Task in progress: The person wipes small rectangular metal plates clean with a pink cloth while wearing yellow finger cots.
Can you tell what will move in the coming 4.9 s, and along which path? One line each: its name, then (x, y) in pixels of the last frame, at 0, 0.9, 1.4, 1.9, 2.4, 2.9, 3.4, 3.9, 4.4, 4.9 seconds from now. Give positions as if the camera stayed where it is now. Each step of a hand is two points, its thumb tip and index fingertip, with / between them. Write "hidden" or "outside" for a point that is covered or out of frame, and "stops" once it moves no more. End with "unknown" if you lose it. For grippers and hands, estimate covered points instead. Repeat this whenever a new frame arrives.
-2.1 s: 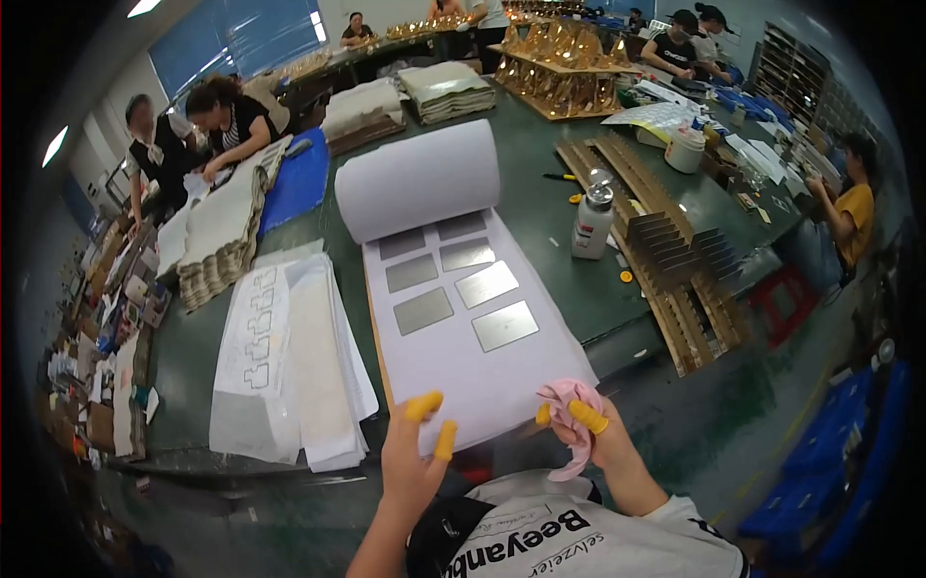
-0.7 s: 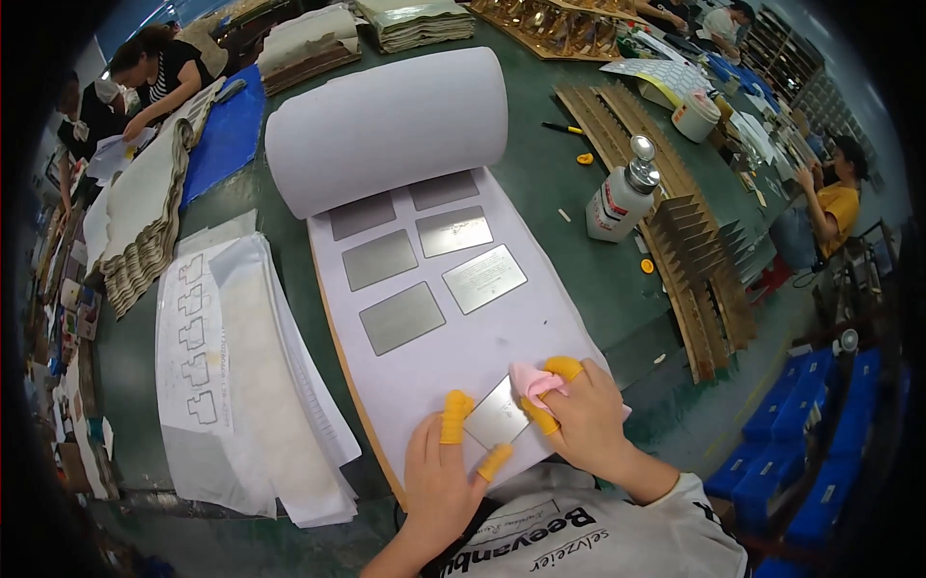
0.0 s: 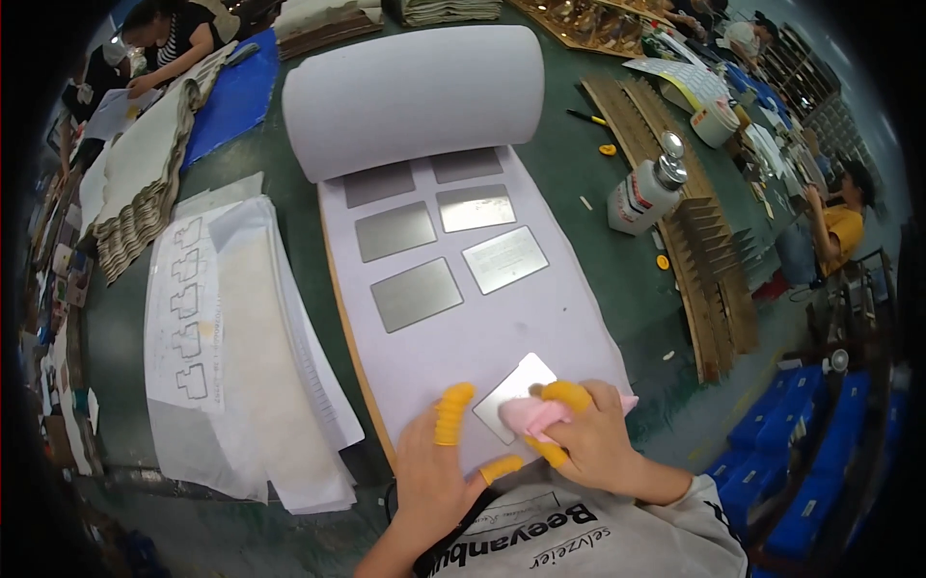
pink cloth: (535, 416) (523, 423) (544, 438) (519, 426) (549, 369) (580, 412) (630, 401) (627, 402) (580, 397) (502, 373)
small rectangular metal plate: (514, 394) (516, 396) (519, 396) (517, 396) (512, 404) (521, 398) (525, 406) (515, 413) (466, 409) (461, 406)
left hand: (514, 459)/(463, 393) (510, 463)/(459, 393) (511, 463)/(463, 390) (511, 466)/(465, 396) (510, 458)/(455, 394) (511, 445)/(457, 384) (508, 451)/(490, 408) (508, 462)/(498, 434) (462, 452)/(416, 401) (474, 452)/(394, 397)
right hand: (534, 440)/(537, 425) (527, 449)/(527, 437) (537, 459)/(538, 447) (516, 448)/(519, 436) (544, 396)/(555, 383) (572, 435)/(578, 424) (615, 418)/(637, 385) (618, 418)/(631, 388) (572, 413)/(586, 410) (490, 399)/(498, 382)

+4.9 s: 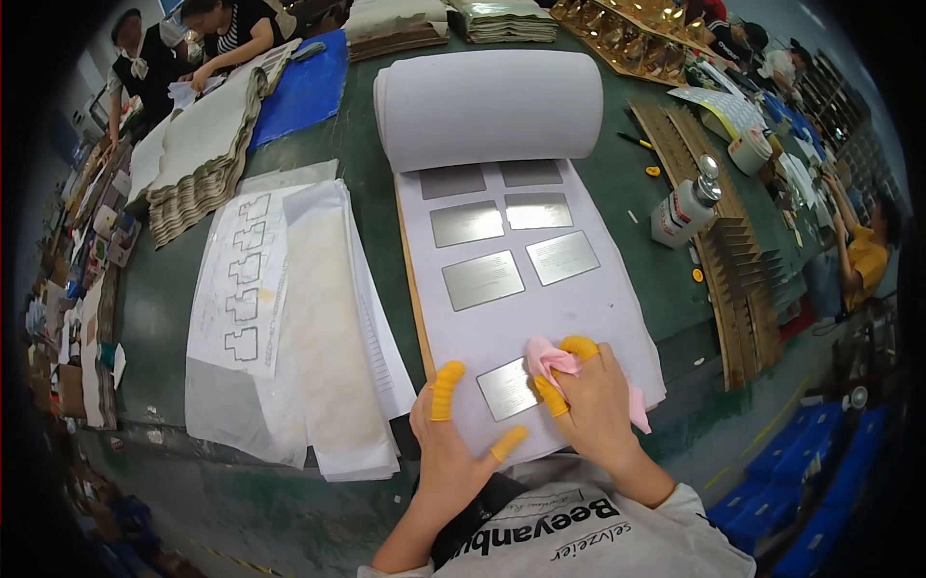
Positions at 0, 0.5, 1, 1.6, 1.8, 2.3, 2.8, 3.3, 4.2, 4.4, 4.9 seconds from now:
pink cloth: (553, 361) (523, 394) (529, 373) (529, 409) (537, 394) (513, 390) (509, 384) (559, 360) (585, 409) (621, 391) (607, 370)
left hand: (519, 435)/(454, 372) (533, 446)/(465, 371) (532, 443)/(467, 372) (473, 436)/(444, 383) (479, 436)/(448, 383) (481, 427)/(441, 384) (501, 428)/(452, 380) (504, 432)/(432, 375) (506, 428)/(461, 364) (507, 427)/(472, 368) (502, 426)/(468, 370)
right hand: (540, 384)/(548, 370) (520, 419)/(522, 400) (519, 402)/(524, 389) (531, 439)/(550, 431) (537, 430)/(552, 421) (520, 414)/(525, 396) (520, 407)/(517, 393) (567, 383)/(569, 370) (580, 424)/(593, 420) (591, 410)/(606, 397) (567, 392)/(587, 349)

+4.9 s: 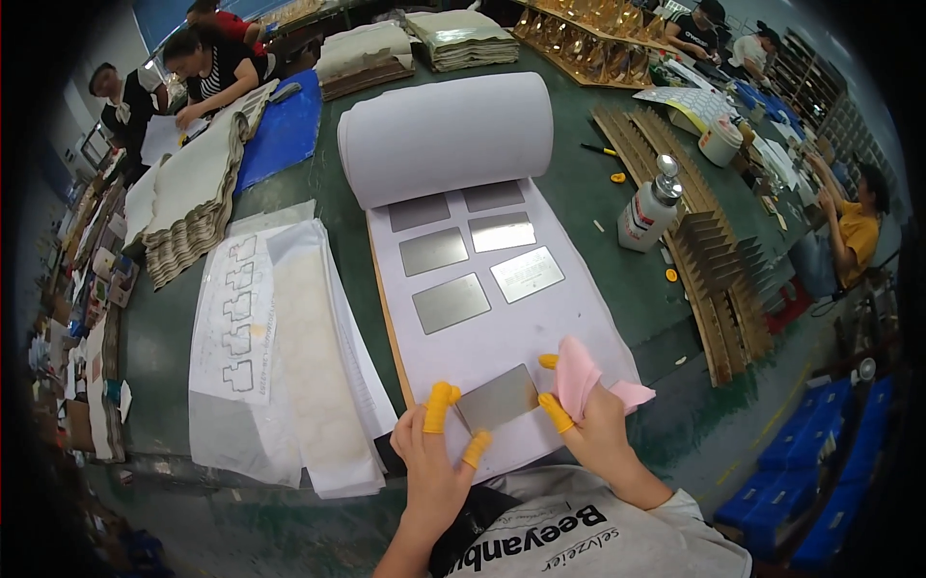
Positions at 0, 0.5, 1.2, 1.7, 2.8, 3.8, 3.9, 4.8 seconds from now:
pink cloth: (579, 379) (527, 372) (709, 325) (785, 310) (774, 296) (773, 309) (764, 316) (594, 383)
small rectangular metal plate: (496, 400) (492, 407) (699, 349) (772, 316) (755, 307) hidden hidden hidden
small rectangular metal plate: (451, 303) (451, 303) (451, 303) (451, 303) (451, 303) (448, 308) (452, 311) (518, 400)
left hand: (482, 440)/(440, 389) (483, 439)/(437, 395) (455, 442)/(419, 398) (443, 446)/(429, 398) (433, 346)/(420, 290) (442, 345)/(418, 289) (445, 346)/(423, 291) (504, 441)/(500, 378)
right hand: (541, 403)/(556, 360) (525, 399)/(529, 383) (698, 345)/(698, 312) (779, 317)/(783, 298) (777, 327)/(776, 303) (764, 342)/(782, 302) (754, 342)/(773, 302) (566, 400)/(578, 364)

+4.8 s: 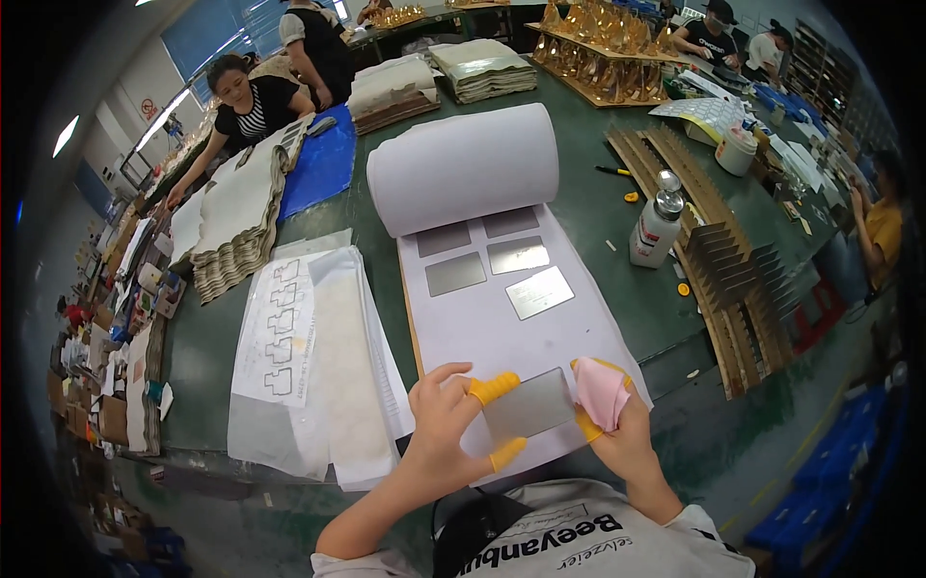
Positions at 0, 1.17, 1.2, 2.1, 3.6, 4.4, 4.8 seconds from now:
pink cloth: (600, 393) (686, 230) (687, 226) (674, 264) (620, 395) (566, 405) (558, 400)
small rectangular metal plate: (527, 406) (523, 407) (520, 405) (511, 409) (488, 423) (533, 426) (531, 425)
left hand: (511, 443)/(507, 384) (510, 442)/(493, 392) (509, 439)/(491, 390) (506, 439)/(459, 369) (537, 446)/(479, 346) (566, 456)/(558, 388) (574, 449)/(565, 383)
right hand: (574, 409)/(585, 374) (674, 265)/(673, 240) (688, 251)/(685, 228) (663, 271)/(658, 251) (597, 412)/(589, 404) (576, 428)/(569, 413) (575, 426)/(581, 416)

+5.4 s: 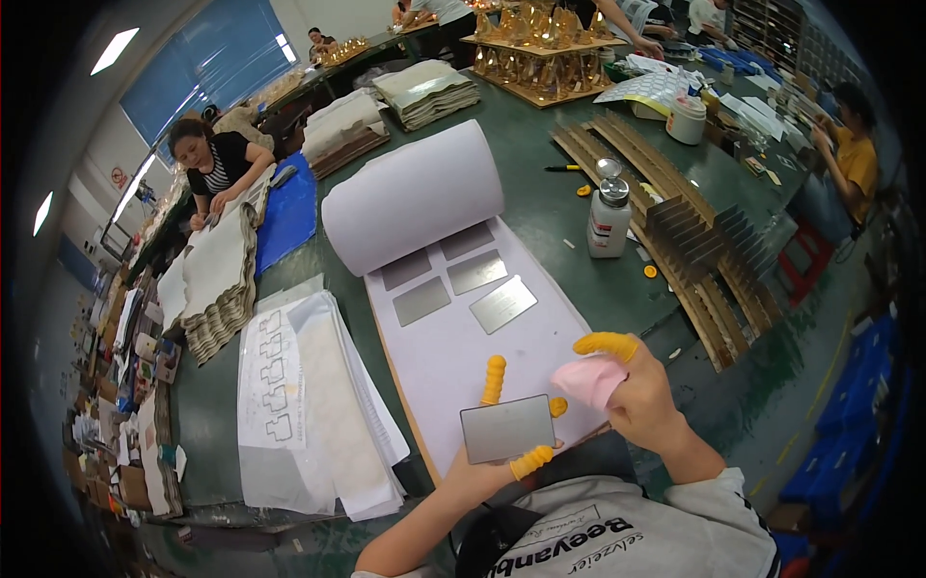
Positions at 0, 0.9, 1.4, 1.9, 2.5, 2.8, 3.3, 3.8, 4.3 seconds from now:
pink cloth: (589, 380) (571, 409) (625, 367) (597, 368) (736, 248) (727, 247) (751, 251) (677, 332) (601, 421)
small rectangular metal plate: (508, 429) (516, 440) (514, 434) (540, 421) (711, 275) (707, 274) hidden hidden hidden
small rectangular metal plate: (502, 303) (502, 303) (502, 303) (502, 303) (502, 303) (502, 303) (504, 302) (513, 335) (501, 447)
left hand: (553, 453)/(493, 362) (562, 456)/(521, 379) (559, 454)/(513, 371) (580, 447)/(553, 351) (485, 342)/(462, 292) (495, 337)/(463, 283) (499, 334)/(474, 289) (496, 350)/(490, 334) (489, 493)/(481, 473)
right hand: (596, 397)/(588, 391) (579, 421)/(567, 400) (621, 382)/(611, 353) (582, 402)/(577, 367) (749, 278)/(727, 238) (743, 272)/(722, 243) (745, 264)/(745, 249) (648, 341)/(661, 312) (576, 440)/(583, 405)

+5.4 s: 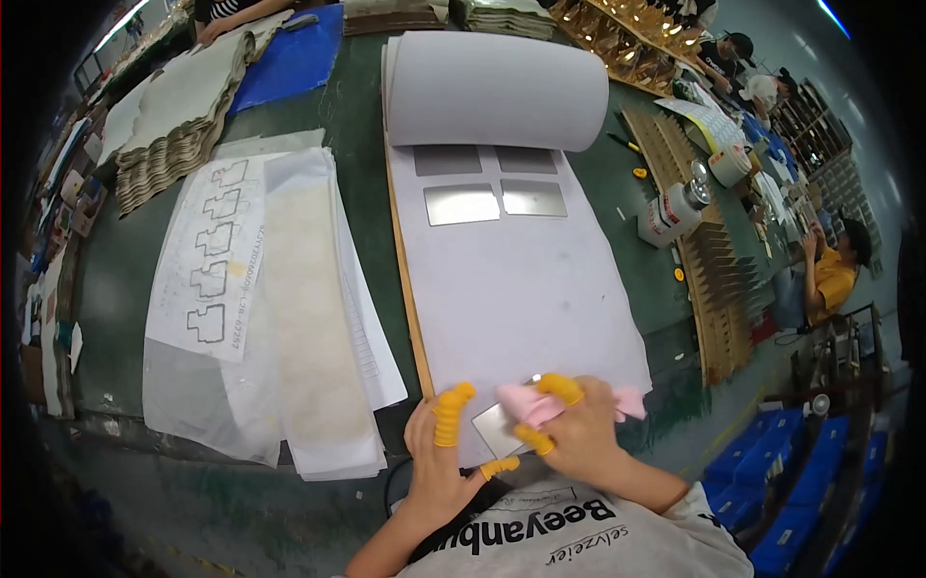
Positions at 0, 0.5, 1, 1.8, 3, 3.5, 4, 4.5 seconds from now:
pink cloth: (532, 403) (503, 444) (508, 463) (582, 419) (556, 397) (570, 418) (586, 433) (588, 402)
left hand: (513, 462)/(463, 391) (507, 468)/(454, 398) (501, 469)/(459, 404) (513, 478)/(466, 414) (512, 481)/(458, 413) (506, 471)/(459, 412) (499, 465)/(462, 408) (506, 463)/(462, 416)
right hand: (523, 429)/(532, 407) (506, 465)/(502, 438) (510, 480)/(508, 455) (575, 439)/(579, 424) (545, 420)/(557, 407) (560, 437)/(564, 420) (580, 454)/(580, 436) (560, 427)/(566, 405)

